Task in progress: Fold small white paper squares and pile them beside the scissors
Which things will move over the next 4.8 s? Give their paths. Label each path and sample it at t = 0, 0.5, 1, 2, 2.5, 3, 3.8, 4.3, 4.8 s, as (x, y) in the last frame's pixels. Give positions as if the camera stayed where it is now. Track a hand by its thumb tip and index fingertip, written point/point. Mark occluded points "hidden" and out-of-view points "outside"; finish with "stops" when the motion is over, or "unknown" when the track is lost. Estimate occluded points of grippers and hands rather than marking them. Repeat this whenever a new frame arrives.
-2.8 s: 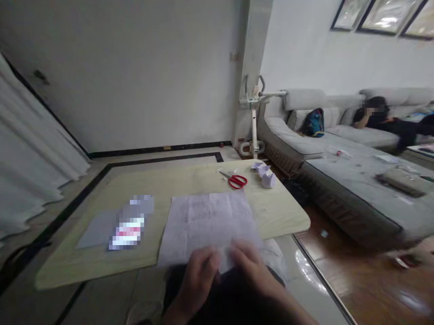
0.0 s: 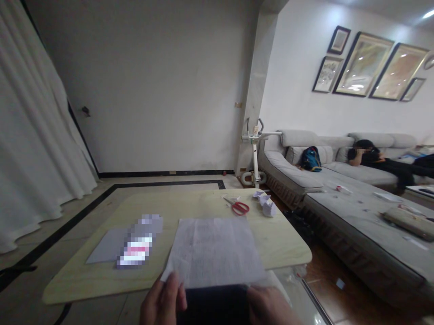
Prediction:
small white paper square: hidden (221, 252) (227, 278) (222, 276) (225, 280) (224, 281) (222, 274) (220, 269) (221, 270)
right hand: (255, 314)/(248, 316) (236, 256)/(236, 270) (228, 262)/(229, 281) (225, 265)/(231, 282) (224, 264)/(234, 278) (224, 262)/(231, 280) (225, 271)/(227, 271) (223, 284)/(219, 266) (225, 283)/(219, 266)

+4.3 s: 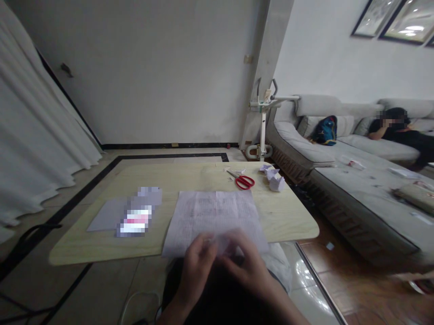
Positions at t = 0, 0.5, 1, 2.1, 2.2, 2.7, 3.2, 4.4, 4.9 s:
small white paper square: (221, 244) (223, 244) (222, 241) (225, 250) (226, 251) (224, 246) (223, 221) (219, 218) (219, 217)
left hand: (218, 239)/(218, 240) (217, 242)/(219, 233) (220, 250)/(221, 231) (218, 247)/(219, 248) (219, 249)/(220, 253) (216, 241)/(218, 246) (219, 217)/(218, 218) (218, 219)/(220, 224) (210, 216)/(215, 221)
right hand: (224, 257)/(220, 241) (226, 256)/(220, 241) (229, 251)/(225, 247) (235, 246)/(234, 248) (235, 246)/(235, 249) (233, 240)/(231, 244) (229, 215)/(229, 218) (222, 217)/(218, 219) (222, 222)/(221, 217)

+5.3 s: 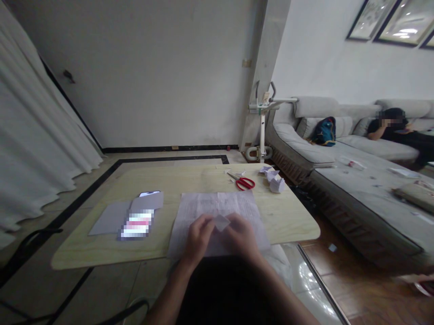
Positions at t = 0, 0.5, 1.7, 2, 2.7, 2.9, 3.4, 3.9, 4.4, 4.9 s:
left hand: (215, 220)/(218, 224) (214, 221)/(218, 225) (214, 220)/(218, 221) (213, 222)/(215, 228) (214, 223)/(214, 231) (216, 224)/(217, 231) (220, 225)/(219, 217) (216, 219)/(217, 218) (216, 219)/(217, 221) (219, 222)/(221, 226)

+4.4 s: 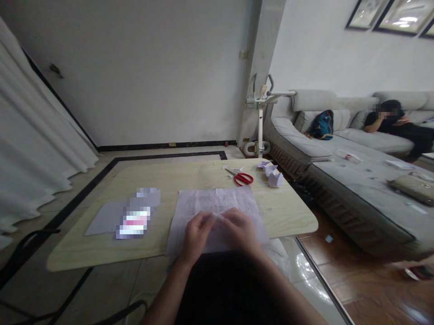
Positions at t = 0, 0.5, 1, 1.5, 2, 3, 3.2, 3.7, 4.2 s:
left hand: (214, 216)/(215, 217) (218, 219)/(219, 222) (217, 218)/(219, 224) (218, 219)/(218, 225) (217, 218)/(220, 222) (218, 220)/(220, 225) (221, 222)/(222, 222) (216, 219)/(219, 223) (217, 219)/(219, 226)

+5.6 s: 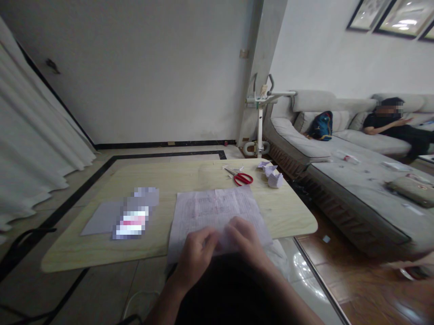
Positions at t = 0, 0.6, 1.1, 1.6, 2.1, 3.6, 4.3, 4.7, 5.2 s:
left hand: (219, 232)/(220, 249) (217, 232)/(215, 246) (209, 227)/(210, 245) (211, 229)/(210, 220) (218, 239)/(221, 223) (219, 237)/(220, 230) (218, 235)/(222, 233) (219, 236)/(224, 235) (217, 233)/(222, 241)

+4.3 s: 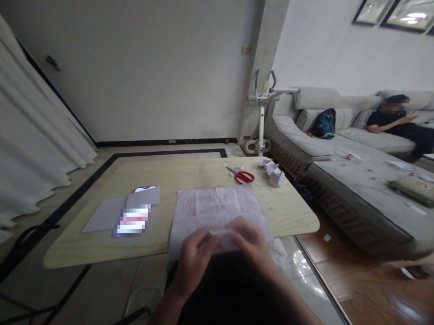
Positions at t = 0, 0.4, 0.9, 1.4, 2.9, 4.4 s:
left hand: (219, 234)/(223, 231) (220, 235)/(225, 234) (218, 231)/(223, 239) (215, 230)/(223, 233) (227, 241)/(227, 241) (219, 234)/(223, 233)

